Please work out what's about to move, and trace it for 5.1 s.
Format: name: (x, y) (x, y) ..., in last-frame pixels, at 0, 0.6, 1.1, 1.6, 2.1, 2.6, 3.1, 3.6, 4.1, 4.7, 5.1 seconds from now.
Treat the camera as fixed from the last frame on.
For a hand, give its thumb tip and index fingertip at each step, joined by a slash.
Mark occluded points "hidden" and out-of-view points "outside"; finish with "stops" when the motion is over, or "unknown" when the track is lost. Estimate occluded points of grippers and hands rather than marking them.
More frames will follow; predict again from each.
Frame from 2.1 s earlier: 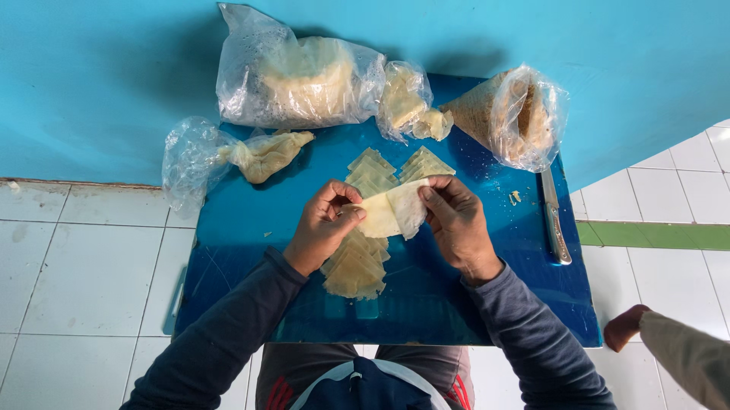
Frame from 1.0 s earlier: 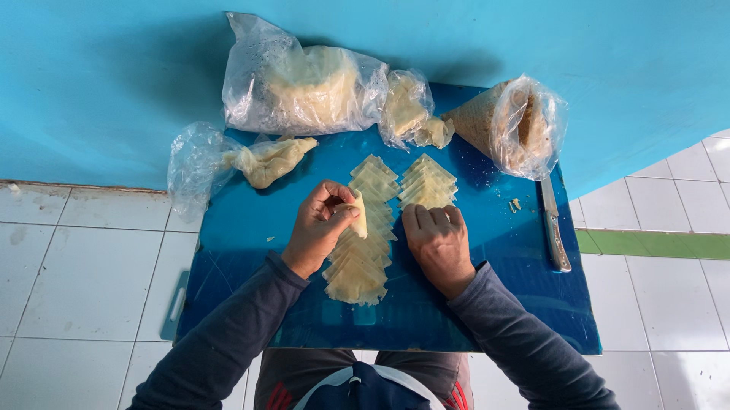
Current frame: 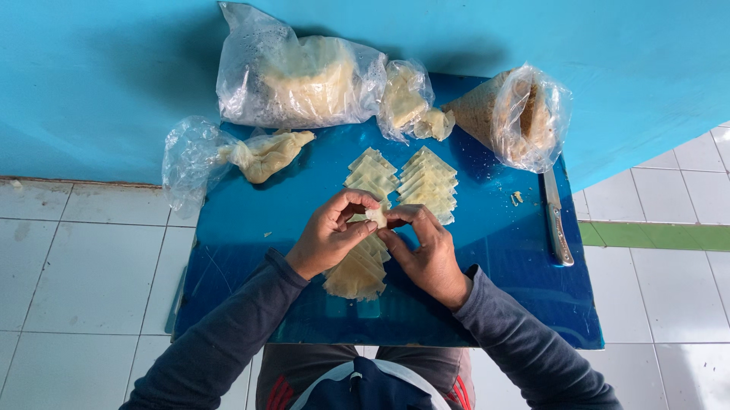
small stack of pale pastry wrappers: (375, 218) (373, 219) (375, 221) (376, 223) (374, 221) (355, 207) (354, 207) (362, 209) (375, 208) (386, 216) (382, 217)
thin pale pastry wrapper: hidden hidden hidden hidden (389, 214) (464, 184) (422, 201) (427, 202) stops
left hand: (372, 226)/(375, 208) (377, 227)/(376, 209) (375, 227)/(375, 210) (372, 229)/(372, 209) (373, 229)/(371, 211) (352, 205)/(346, 191) (349, 207)/(343, 192) (357, 209)/(352, 195) (373, 215)/(366, 201) (382, 224)/(390, 207) (386, 226)/(389, 205)
right hand: (380, 235)/(390, 215) (384, 233)/(385, 224) (391, 231)/(387, 224) (394, 222)/(388, 220) (388, 228)/(387, 215) (474, 170)/(471, 165) (432, 209)/(431, 196) (425, 231)/(415, 210) (400, 237)/(407, 211) (394, 235)/(398, 215) (393, 233)/(393, 221)

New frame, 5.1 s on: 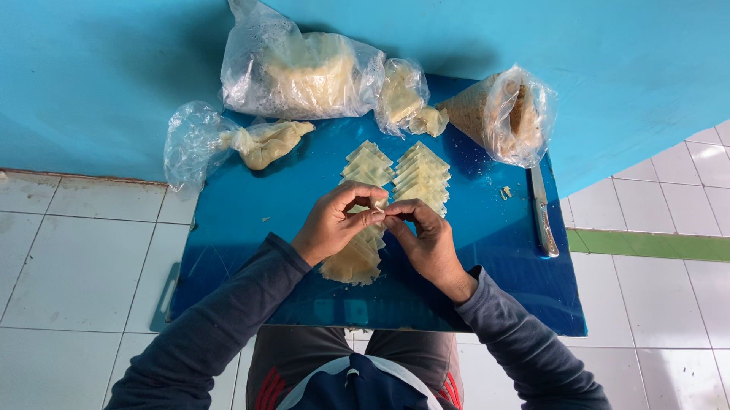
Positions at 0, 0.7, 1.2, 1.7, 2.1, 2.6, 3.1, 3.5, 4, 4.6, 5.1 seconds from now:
small stack of pale pastry wrappers: (378, 208) (377, 208) (379, 213) (361, 201) (363, 202) (372, 203) (379, 204) (376, 252) (314, 268) (319, 254) (326, 260)
thin pale pastry wrapper: hidden (391, 203) (406, 201) (422, 199) (419, 201) (421, 203) (418, 200) (418, 200) (418, 200) hidden hidden
thin pale pastry wrapper: hidden hidden hidden hidden hidden hidden hidden (400, 238) (475, 200) (418, 203) (419, 209)
left hand: (382, 217)/(385, 196) (380, 216)/(378, 199) (369, 208)/(364, 192) (359, 198)/(355, 184) (366, 201)/(362, 187) (374, 203)/(372, 191) (391, 211)/(384, 184) (369, 246)/(361, 229) (301, 259)/(291, 248) (302, 256)/(296, 246) (307, 263)/(302, 252)
right hand: (388, 224)/(388, 213) (392, 220)/(389, 209) (421, 195)/(415, 190) (441, 180)/(444, 175) (418, 229)/(408, 210) (411, 227)/(408, 208) (382, 226)/(388, 206) (410, 245)/(408, 236) (478, 190)/(475, 183) (418, 223)/(411, 207) (417, 232)/(409, 213)

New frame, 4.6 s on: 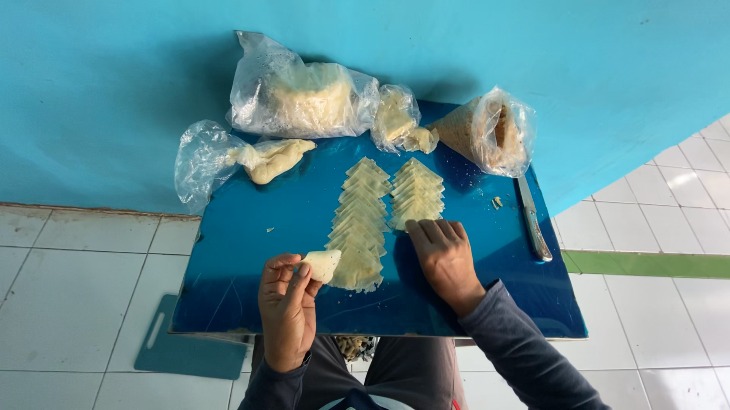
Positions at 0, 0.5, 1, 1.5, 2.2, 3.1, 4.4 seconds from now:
small stack of pale pastry wrappers: (322, 265) (328, 272) (384, 303) (413, 298) (414, 228) (415, 231) (407, 237)
knotted plastic piping bag of pale paste: (271, 161) (271, 161) (271, 161) (271, 161) (271, 161) (271, 161) (302, 165)
left hand: (304, 269)/(297, 259) (309, 276)/(303, 266) (377, 315)/(377, 296) (358, 313)/(352, 275) (323, 294)/(313, 275) (332, 296)/(323, 280) (339, 175)/(325, 148)
right hand: (416, 236)/(409, 220) (416, 245)/(407, 226) (378, 334)/(401, 304) (423, 298)/(406, 285) (432, 231)/(428, 219) (408, 259)/(403, 239) (408, 203)/(402, 187)

